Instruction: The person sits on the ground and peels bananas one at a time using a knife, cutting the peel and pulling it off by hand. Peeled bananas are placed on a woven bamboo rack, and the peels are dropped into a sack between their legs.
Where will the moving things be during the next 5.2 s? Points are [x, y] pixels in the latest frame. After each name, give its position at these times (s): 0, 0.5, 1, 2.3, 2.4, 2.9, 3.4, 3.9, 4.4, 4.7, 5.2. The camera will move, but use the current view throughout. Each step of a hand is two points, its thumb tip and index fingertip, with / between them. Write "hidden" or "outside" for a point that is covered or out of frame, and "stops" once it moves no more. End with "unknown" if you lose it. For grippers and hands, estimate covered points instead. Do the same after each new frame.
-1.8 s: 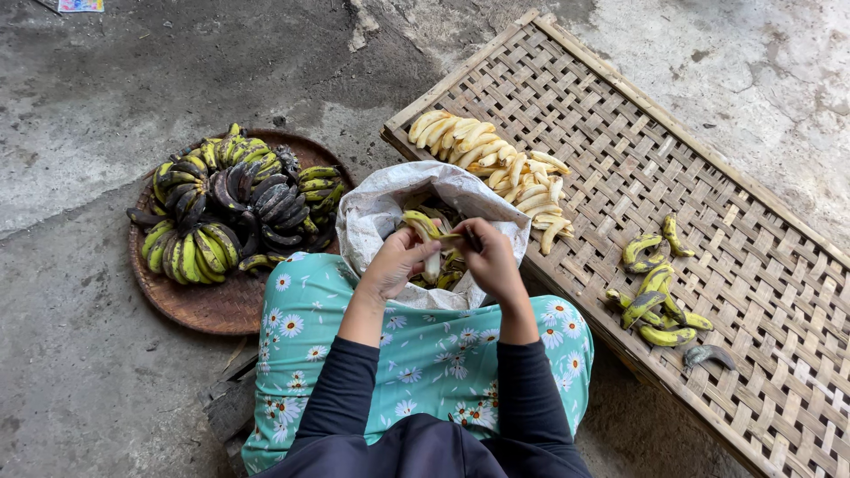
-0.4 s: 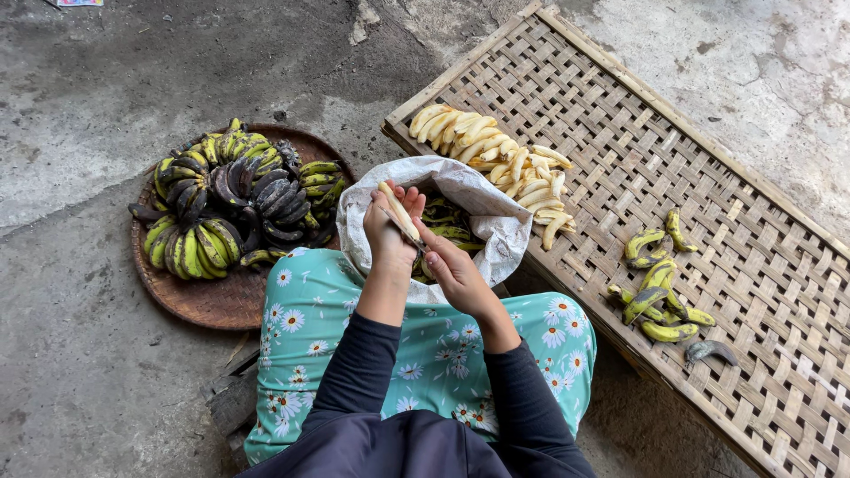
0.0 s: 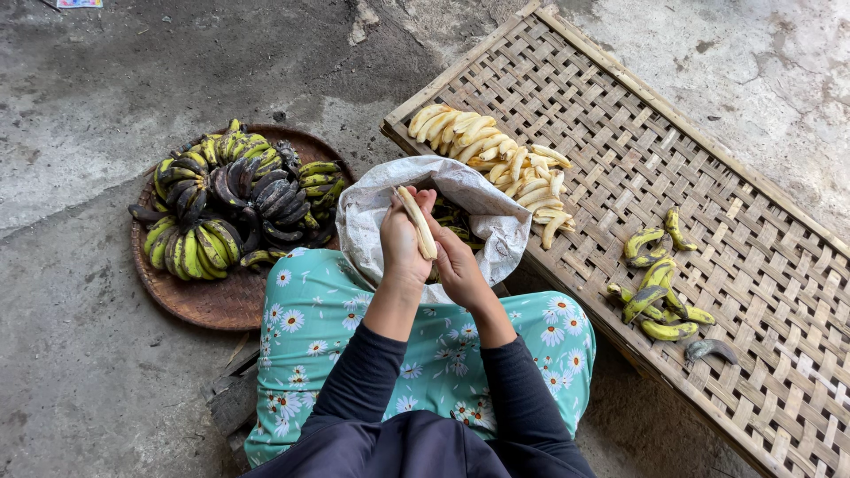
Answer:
kitchen knife with dark handle: [495, 250] [592, 262] [680, 274] [501, 226] [469, 232] [411, 243] [422, 221] [511, 205] [436, 210] [447, 213] [476, 251]
small banana: [417, 222] [457, 191] [558, 210] [558, 225] stops
small banana: [643, 303] [643, 303] [643, 303] [485, 208] [465, 212] [397, 217] [425, 240] [416, 259] [419, 224] [428, 233] [392, 219]
left hand: [401, 196]/[413, 192] [472, 186]/[481, 186] [560, 210]/[561, 200] [464, 190]/[478, 193] [452, 198]/[460, 199] [385, 207]/[395, 209] [410, 213]/[413, 205] [411, 248]/[431, 250] [423, 236]/[419, 218] [430, 236]/[427, 220] [354, 205]/[368, 197]
right hand: [431, 244]/[423, 211] [477, 228]/[490, 193] [655, 292]/[702, 286] [506, 248]/[517, 212] [479, 251]/[486, 214] [413, 259]/[420, 216] [434, 243]/[440, 226] [502, 194]/[501, 190] [423, 237]/[432, 208] [438, 220]/[439, 218] [461, 218]/[460, 207]

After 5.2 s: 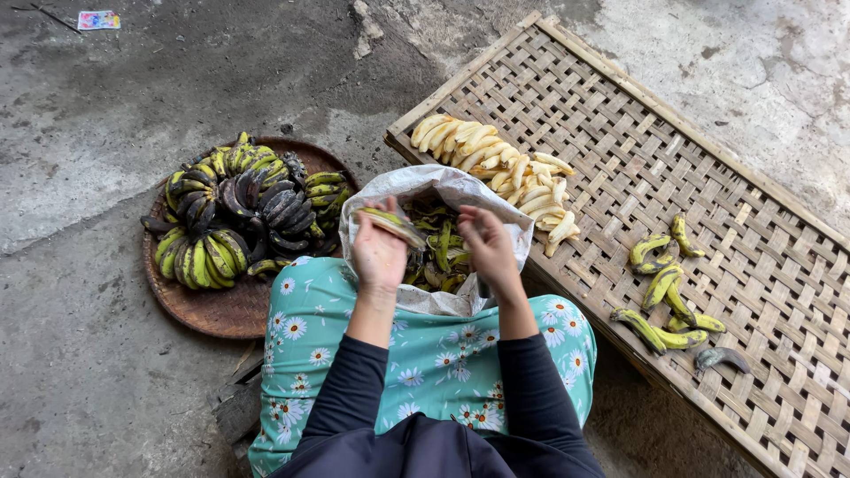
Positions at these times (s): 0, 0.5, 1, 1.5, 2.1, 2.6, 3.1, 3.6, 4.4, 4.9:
kitchen knife with dark handle: [478, 259] [433, 232] [508, 210] [457, 236] [411, 249] [408, 244] [421, 224] [433, 205] [674, 279] [700, 314]
small banana: [393, 227] [416, 236] [420, 262] [404, 215] [399, 211] [402, 214] [421, 234] [443, 233] [599, 211] [590, 239]
small banana: [640, 328] [640, 328] [640, 328] [640, 328] [640, 328] [640, 328] [640, 328] [640, 328] [640, 328] [643, 306]
left hand: [357, 214]/[371, 206] [383, 212]/[410, 206] [423, 240]/[440, 243] [372, 192]/[390, 173] [368, 184]/[388, 177] [374, 186]/[393, 183] [409, 202]/[419, 199] [418, 206]/[445, 192] [592, 235]/[592, 204] [620, 313]/[626, 307]
right hand: [463, 225]/[461, 215] [450, 249]/[444, 231] [494, 210]/[494, 209] [466, 232]/[450, 208] [426, 265]/[416, 227] [426, 261]/[417, 223] [436, 247]/[429, 210] [455, 243]/[458, 203] [651, 300]/[709, 290] [690, 299]/[724, 301]

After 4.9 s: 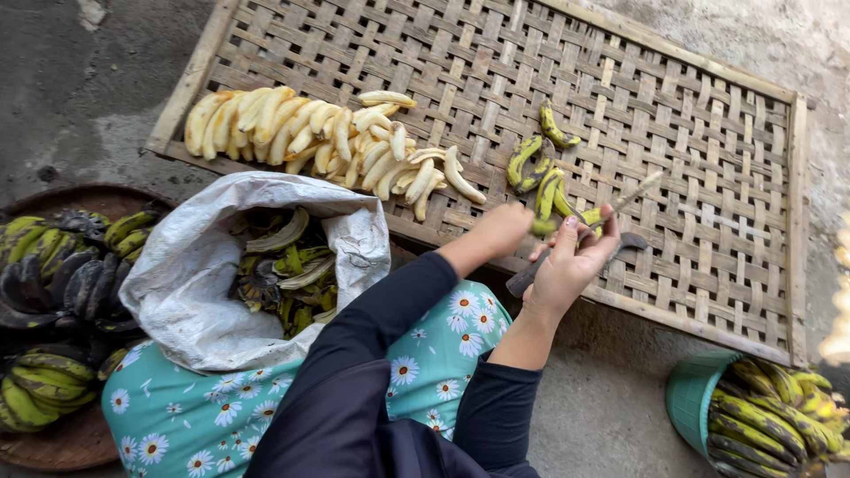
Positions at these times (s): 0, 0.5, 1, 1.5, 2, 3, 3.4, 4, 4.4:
kitchen knife with dark handle: [587, 232] [315, 235] [241, 256] [304, 244] [302, 236] [372, 216] [230, 322] [206, 309] [354, 280]
small banana: [538, 227] [258, 255] [195, 283] [199, 281] [157, 270] [230, 292] [226, 281] [201, 296] [226, 307]
left hand: [523, 231]/[527, 222] [316, 244]/[279, 207] [258, 259]/[244, 233] [242, 265]/[227, 246] [176, 246]/[188, 217] [253, 236]/[265, 227] [207, 246]/[231, 234] [182, 261]/[207, 253] [219, 260]/[234, 254]
right hand: [573, 220]/[606, 207] [328, 254]/[331, 196] [267, 274]/[267, 234] [312, 217]/[291, 238] [285, 253]/[299, 212] [326, 223]/[328, 214] [258, 334]/[244, 288] [245, 326]/[221, 290] [266, 299]/[245, 266]

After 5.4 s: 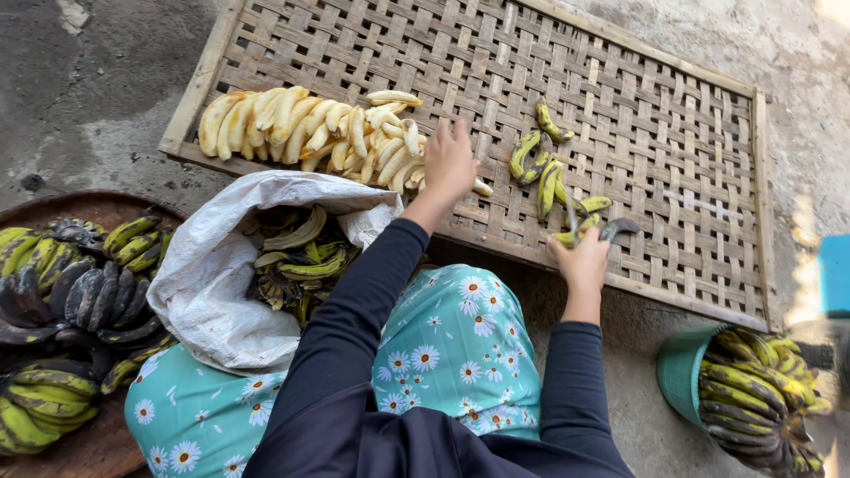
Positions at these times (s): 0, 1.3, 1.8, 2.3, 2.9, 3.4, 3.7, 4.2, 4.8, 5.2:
kitchen knife with dark handle: [574, 223] hidden [282, 283] [277, 253] [362, 228] [339, 232] [338, 226] [379, 212] [325, 238] [329, 229]
small banana: [458, 153] [446, 168] stops
small banana: [568, 236] [220, 259] [272, 256] [256, 263] [206, 279] [297, 253] [299, 259] [219, 267] [296, 287] [296, 284]
left hand: [482, 156]/[465, 120] [255, 254]/[241, 239] [270, 251]/[289, 244] [289, 260]/[294, 244] [217, 294]/[235, 240] [288, 255]/[294, 236] [280, 253]/[301, 236] [171, 262]/[194, 236] [262, 269]/[298, 241] [272, 273]/[290, 241]
right hand: [553, 239]/[589, 229] [311, 270]/[302, 210] [295, 298]/[277, 246] [287, 275]/[302, 246] [357, 208]/[362, 201] [308, 241]/[305, 238] [311, 240]/[310, 245] [345, 223]/[353, 224] [301, 260]/[301, 253] [303, 260]/[303, 251]

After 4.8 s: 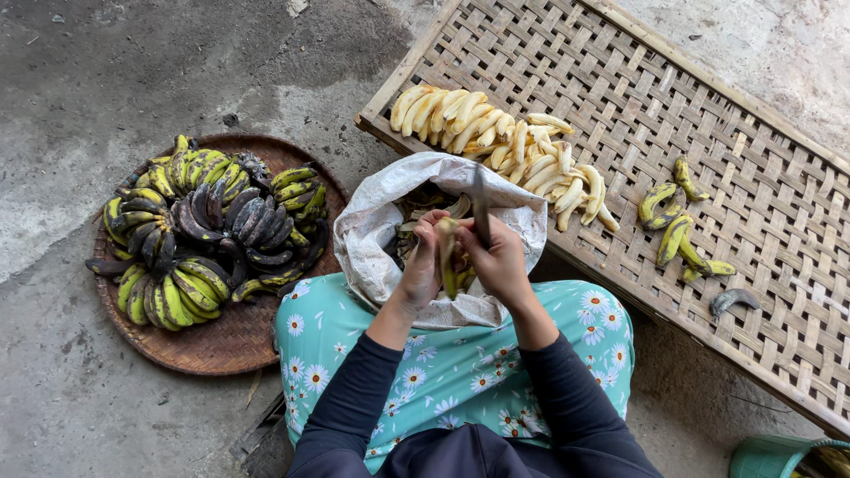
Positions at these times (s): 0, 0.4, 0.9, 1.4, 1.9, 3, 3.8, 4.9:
kitchen knife with dark handle: [482, 219] [487, 213] [488, 235] [402, 276] [396, 271] [411, 212] [657, 245] hidden
small banana: [446, 252] [447, 250] [379, 230] [379, 237] [384, 241] [435, 244] [590, 184] [589, 199]
left hand: [423, 229]/[449, 217] [431, 234]/[444, 215] [353, 207]/[359, 193] [342, 214]/[363, 204] [344, 213]/[365, 210] [400, 216]/[431, 199] [607, 171]/[605, 128] [423, 227]/[428, 198]
right hand: [458, 231]/[456, 226] [458, 232]/[458, 225] [476, 236]/[481, 204] [418, 292]/[404, 250] [419, 286]/[403, 249] [451, 251]/[445, 208] [649, 263]/[675, 258] [467, 221]/[464, 186]

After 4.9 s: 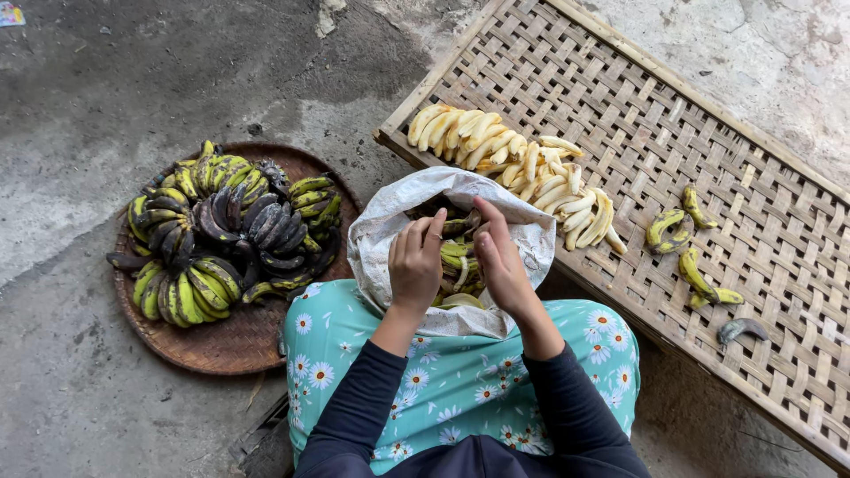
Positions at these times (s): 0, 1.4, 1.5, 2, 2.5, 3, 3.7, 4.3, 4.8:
kitchen knife with dark handle: hidden [461, 232] [469, 244] [548, 195] [491, 231] [548, 228] [415, 281] [408, 272] hidden
small banana: hidden [420, 226] [429, 222] [420, 227] [454, 243] [434, 249] [402, 252] [409, 260] [426, 270]
left hand: [434, 237]/[440, 209] [425, 230]/[411, 204] [435, 237]/[425, 210] [418, 231]/[431, 223] [444, 236]/[445, 232] [446, 235]/[439, 211] [375, 224]/[393, 214] [381, 225]/[398, 224] [405, 236]/[419, 232]
right hand: [477, 233]/[476, 199] [448, 258]/[461, 222] [451, 246]/[454, 231] [537, 208]/[537, 211] [469, 241]/[466, 242] [526, 220]/[518, 215] [435, 300]/[424, 260] [432, 294]/[423, 260] [441, 278]/[430, 246]

